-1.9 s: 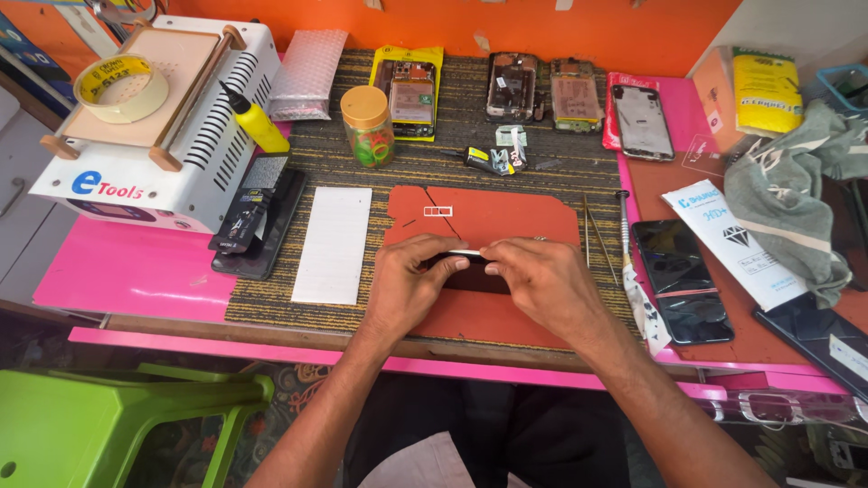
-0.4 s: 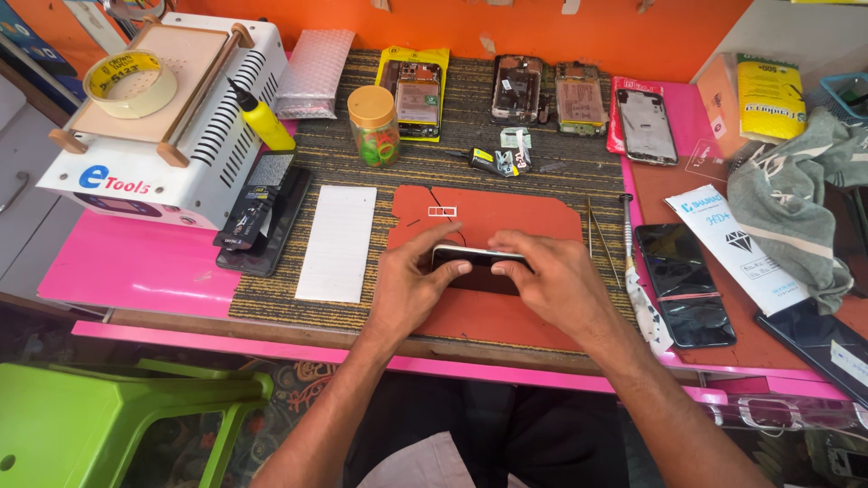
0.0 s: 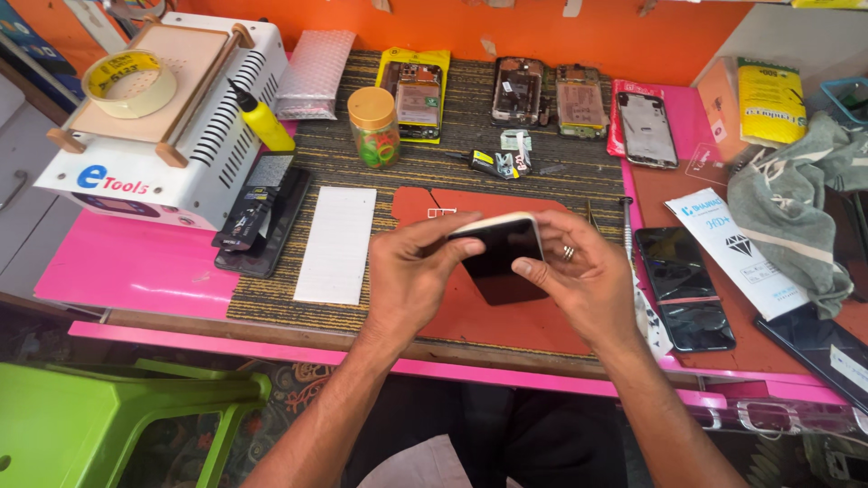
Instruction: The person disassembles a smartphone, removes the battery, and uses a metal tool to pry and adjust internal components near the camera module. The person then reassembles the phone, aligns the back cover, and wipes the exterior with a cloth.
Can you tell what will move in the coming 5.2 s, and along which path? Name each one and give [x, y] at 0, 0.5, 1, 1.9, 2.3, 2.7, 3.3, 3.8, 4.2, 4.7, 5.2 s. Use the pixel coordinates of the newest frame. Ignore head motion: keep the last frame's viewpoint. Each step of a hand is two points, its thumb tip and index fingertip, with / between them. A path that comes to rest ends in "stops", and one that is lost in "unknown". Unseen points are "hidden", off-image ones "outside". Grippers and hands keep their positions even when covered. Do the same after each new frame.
black smartphone with white rim: [500, 255] [536, 247] [512, 281] [509, 279] [509, 279] [509, 280] [509, 277] [486, 278] [465, 275] [477, 254] [511, 253]
left hand: [477, 245]/[475, 218] [510, 249]/[513, 234] [497, 274]/[508, 262] [494, 272]/[505, 256] [487, 275]/[505, 255] [481, 278]/[507, 257] [477, 276]/[502, 251] [461, 271]/[473, 255] [444, 270]/[453, 248] [453, 255]/[452, 226] [492, 253]/[490, 219]
right hand: [520, 263]/[531, 218] [559, 246]/[585, 213] [523, 279]/[531, 255] [521, 280]/[529, 254] [522, 280]/[529, 256] [523, 281]/[539, 242] [524, 277]/[542, 236] [502, 281]/[501, 253] [479, 279]/[475, 251] [491, 252]/[493, 228] [517, 246]/[532, 218]

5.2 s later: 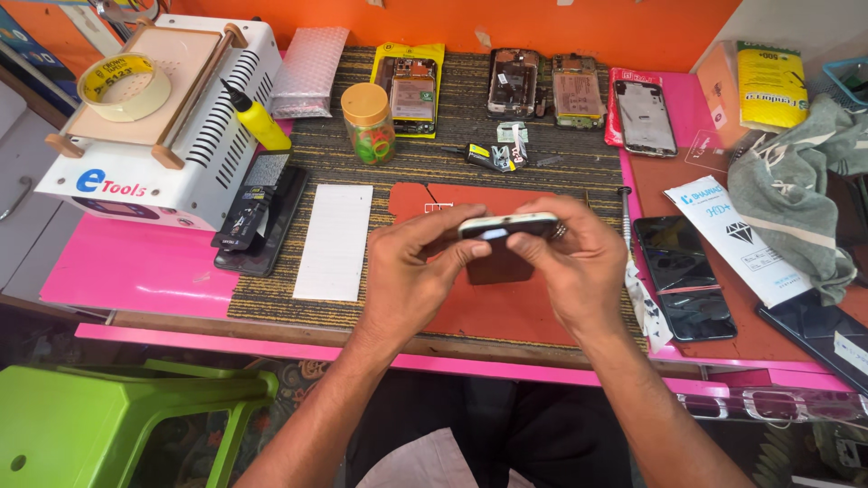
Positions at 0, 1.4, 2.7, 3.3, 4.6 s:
black smartphone with white rim: [502, 245] [483, 277] [418, 248] [470, 253] [470, 253]
small white SIM tray: [438, 207] [438, 207] hidden [511, 228] [507, 230]
left hand: [483, 246]/[480, 212] [449, 275]/[453, 253] [419, 268]/[414, 234] [445, 255]/[459, 244] [447, 259]/[459, 244]
right hand: [509, 238]/[523, 210] [526, 285]/[522, 258] [469, 202]/[467, 197] [524, 227]/[510, 218] [516, 228]/[495, 217]

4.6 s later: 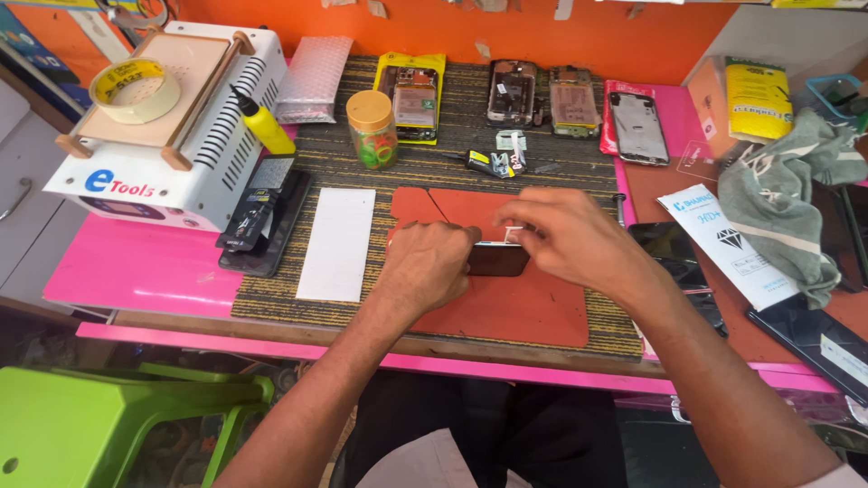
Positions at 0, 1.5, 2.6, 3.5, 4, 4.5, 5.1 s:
black smartphone with white rim: [475, 258] [480, 258] [481, 258] [462, 270] stops
black phone display panel with grey patch: [258, 205] [258, 205] [258, 205] [258, 205] [212, 160] [288, 211] [292, 216]
left hand: [453, 263]/[464, 248] [452, 266]/[465, 250] [462, 266]/[482, 228] [349, 224]/[333, 195] [181, 192]/[178, 177] [284, 236]/[287, 235] [415, 223]/[409, 221]
right hand: [522, 234]/[502, 222] [521, 239]/[517, 227] [533, 269]/[530, 246] [539, 273]/[536, 257] [536, 274]/[532, 256] [534, 274]/[531, 259] [541, 273]/[539, 258]

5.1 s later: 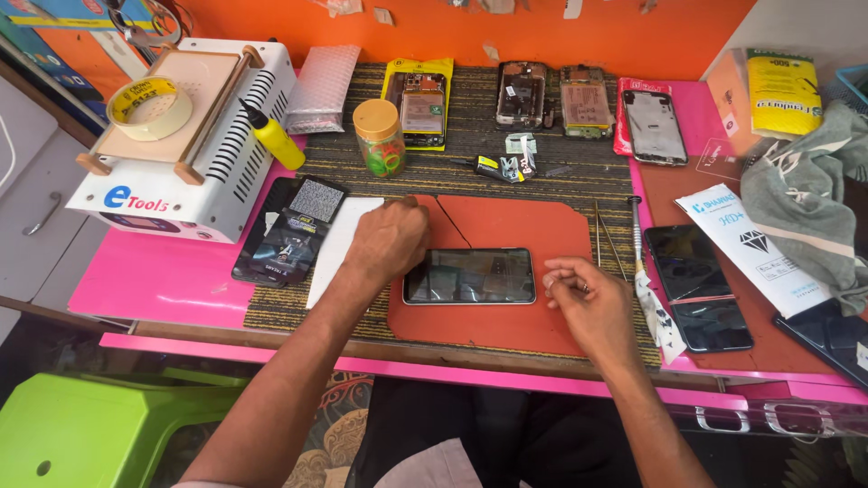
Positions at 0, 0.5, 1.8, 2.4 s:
crumpled glue tube with black nozzle: [505, 168] [505, 168] [561, 208] [566, 226]
left hand: [420, 230]/[414, 228] [433, 211]/[434, 209] [528, 216]/[537, 192] [486, 199]/[471, 187]
right hand: [549, 279]/[547, 264] [549, 277]/[546, 263] [575, 205]/[576, 174] [578, 227]/[571, 219]

